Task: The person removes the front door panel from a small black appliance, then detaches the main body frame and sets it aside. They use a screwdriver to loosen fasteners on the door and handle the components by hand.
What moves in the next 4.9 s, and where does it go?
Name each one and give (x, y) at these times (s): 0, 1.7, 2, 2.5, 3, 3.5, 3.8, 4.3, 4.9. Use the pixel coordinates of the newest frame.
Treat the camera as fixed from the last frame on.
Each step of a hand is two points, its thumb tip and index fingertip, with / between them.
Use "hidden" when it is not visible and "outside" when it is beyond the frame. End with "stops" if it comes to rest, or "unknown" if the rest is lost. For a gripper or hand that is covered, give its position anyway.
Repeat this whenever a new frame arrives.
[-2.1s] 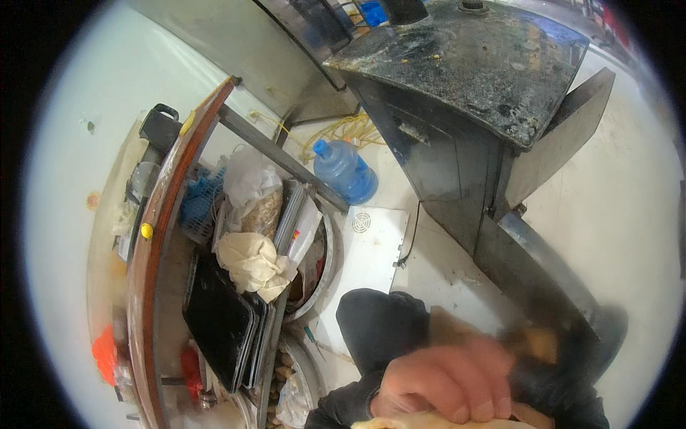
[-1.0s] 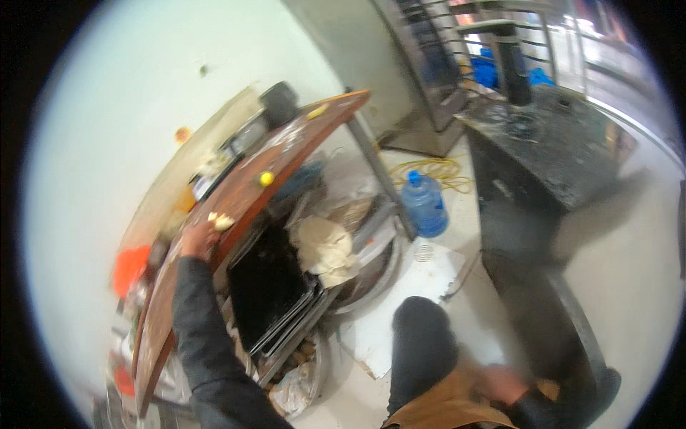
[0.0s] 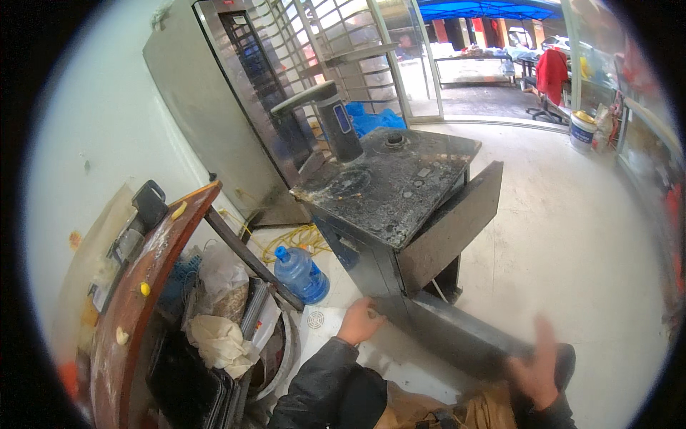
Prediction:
upper door with tinted window: (452, 227) (452, 227) (452, 227) (411, 226) (424, 291) (398, 322) (384, 333) (378, 339) (391, 336)
dark brown lower door panel: (466, 338) (392, 342) (391, 349) stops
small metal screw: (373, 312) (351, 310) (336, 309) (335, 307) (340, 304) hidden hidden hidden hidden
left hand: (382, 319)/(373, 304) (360, 312)/(354, 295) (344, 311)/(338, 296) (341, 309)/(336, 294) (342, 305)/(338, 290) (336, 310)/(334, 297) (330, 316)/(326, 302) (355, 328)/(353, 311) (361, 337)/(360, 317)
right hand: (510, 360)/(537, 321) (387, 413)/(411, 364) (433, 356)/(457, 307) (491, 217)/(492, 199) (507, 252)/(502, 247) (444, 357)/(434, 310) (430, 371)/(422, 320) (423, 377)/(414, 336) (445, 371)/(423, 332)

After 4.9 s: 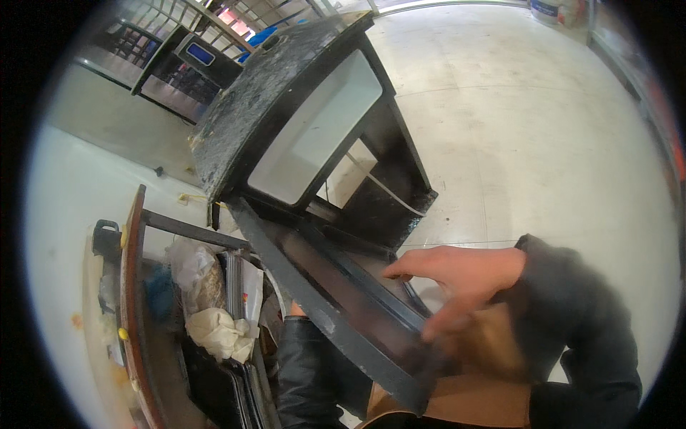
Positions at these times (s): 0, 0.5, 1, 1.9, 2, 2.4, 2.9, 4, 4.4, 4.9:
upper door with tinted window: (338, 300) (350, 281) (379, 238) (417, 204) (404, 207) (374, 239) (357, 245) (429, 247) (262, 290) (191, 274)
dark brown lower door panel: (370, 273) (349, 305) (331, 330) (360, 301) (364, 302) (406, 223) (361, 180) (382, 193) (438, 201) (407, 194)
left hand: (337, 281)/(330, 257) (347, 282)/(335, 254) (350, 260)/(320, 229) (382, 249)/(340, 210) (383, 244)/(339, 211) (370, 216)/(345, 208) (357, 198)/(326, 206) (356, 234)/(327, 220) (310, 227)/(290, 217) (272, 220)/(259, 210)
right hand: (423, 332)/(388, 275) (445, 365)/(420, 301) (452, 346)/(444, 320) (476, 313)/(475, 282) (466, 323)/(466, 293) (454, 350)/(436, 319) (443, 342)/(433, 323) (507, 384)/(506, 334) (341, 428)/(346, 391) (250, 397)/(249, 356)

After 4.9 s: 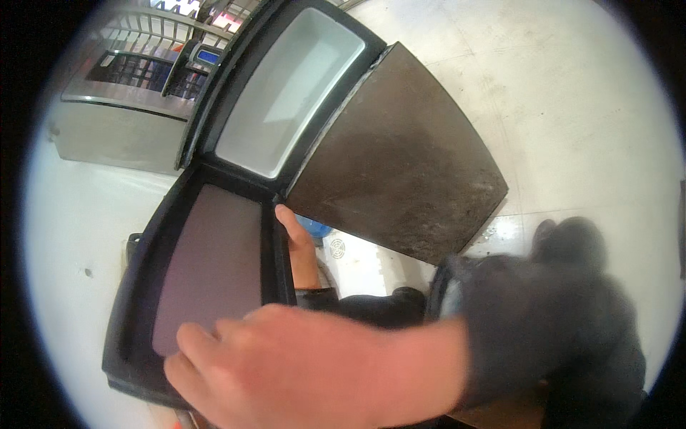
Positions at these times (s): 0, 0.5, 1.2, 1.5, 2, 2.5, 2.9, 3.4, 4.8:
black water dispenser cabinet: (316, 123) (304, 129) (311, 141) (306, 144) (299, 149) (293, 151) (299, 156) (306, 158) (316, 148)
upper door with tinted window: (209, 273) (207, 288) (183, 283) (178, 281) (168, 268) (173, 276) (178, 278) (182, 282) (178, 284)
dark brown lower door panel: (402, 166) (383, 155) (387, 178) (390, 188) (376, 210) (378, 205) (379, 207) (379, 207) (383, 201)
left hand: (288, 210)/(276, 202) (268, 216)/(263, 210) (249, 233)/(244, 226) (246, 235)/(241, 227) (226, 239)/(228, 230) (230, 246)/(230, 235) (239, 245)/(234, 233) (242, 247)/(239, 236) (242, 242)/(241, 232)
right hand: (238, 393)/(236, 354) (416, 105)/(437, 107) (423, 136)/(438, 120) (422, 151)/(439, 132) (408, 186)/(426, 170) (416, 185)/(433, 162) (420, 184)/(440, 160) (424, 183)/(442, 156) (431, 178)/(441, 149)

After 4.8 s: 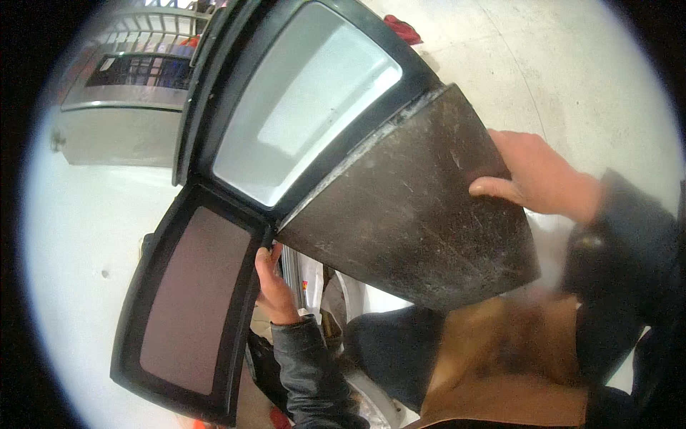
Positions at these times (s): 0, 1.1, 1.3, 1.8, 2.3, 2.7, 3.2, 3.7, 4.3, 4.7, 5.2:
black water dispenser cabinet: (338, 139) (327, 146) (326, 147) (327, 148) (331, 143) (335, 142) (334, 145) (341, 145) stops
upper door with tinted window: (195, 300) (194, 297) (194, 297) (197, 301) (201, 299) (203, 297) stops
dark brown lower door panel: (418, 209) (405, 211) (403, 216) (402, 219) (402, 222) (409, 216) (408, 224) (408, 222) (407, 220) (416, 216) (416, 216)
left hand: (262, 252)/(260, 239) (261, 248)/(251, 233) (262, 247)/(254, 232) (264, 248)/(258, 234) (268, 246)/(261, 232) (268, 248)/(261, 234) (277, 249)/(273, 240) (277, 242)/(272, 232) (270, 246)/(270, 237) stops
right hand: (473, 187)/(483, 151) (479, 185)/(485, 159) (482, 182)/(491, 158) (482, 181)/(492, 161) (483, 185)/(489, 160) (475, 186)/(487, 157) (484, 186)/(491, 162) (487, 189)/(493, 162) (480, 191)/(496, 167) (477, 194)/(500, 168) (475, 194)/(499, 171)

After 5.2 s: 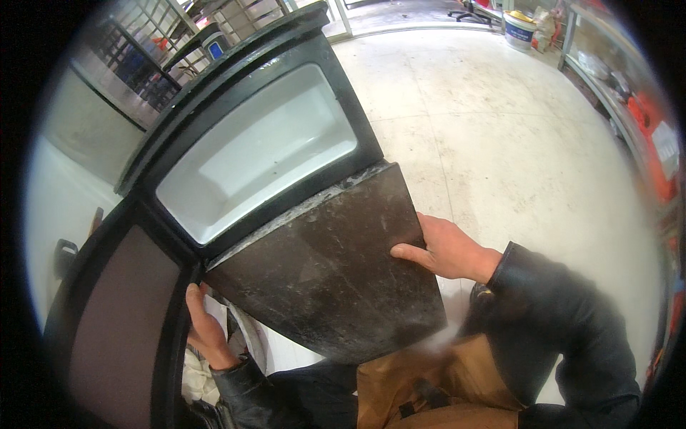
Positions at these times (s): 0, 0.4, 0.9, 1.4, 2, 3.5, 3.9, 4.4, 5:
upper door with tinted window: (123, 332) (122, 329) (125, 330) (131, 334) (132, 340) (139, 346) (145, 341) (156, 335) (158, 330)
dark brown lower door panel: (338, 268) (338, 268) (339, 268) (335, 276) (333, 282) (333, 292) (337, 291) stops
left hand: (191, 287)/(190, 279) (187, 288)/(187, 281) (195, 287)/(190, 278) (201, 285)/(197, 275) (202, 285)/(203, 277) (210, 281)/(206, 269) stops
right hand: (393, 251)/(412, 233) (391, 251)/(412, 234) (392, 252)/(408, 234) (398, 250)/(410, 233) (403, 248)/(413, 234) (412, 244)/(420, 240) (415, 242)/(421, 236) (406, 246)/(416, 236) (401, 248)/(412, 237)

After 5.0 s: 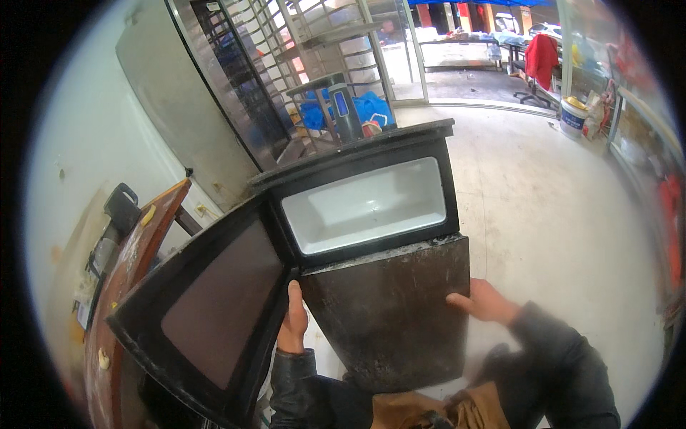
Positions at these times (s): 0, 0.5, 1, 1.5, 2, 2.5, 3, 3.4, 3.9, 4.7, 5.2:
upper door with tinted window: (220, 302) (218, 305) (216, 304) (213, 304) (209, 304) (206, 305) (199, 302) (193, 302) (197, 304) (195, 303) (201, 305)

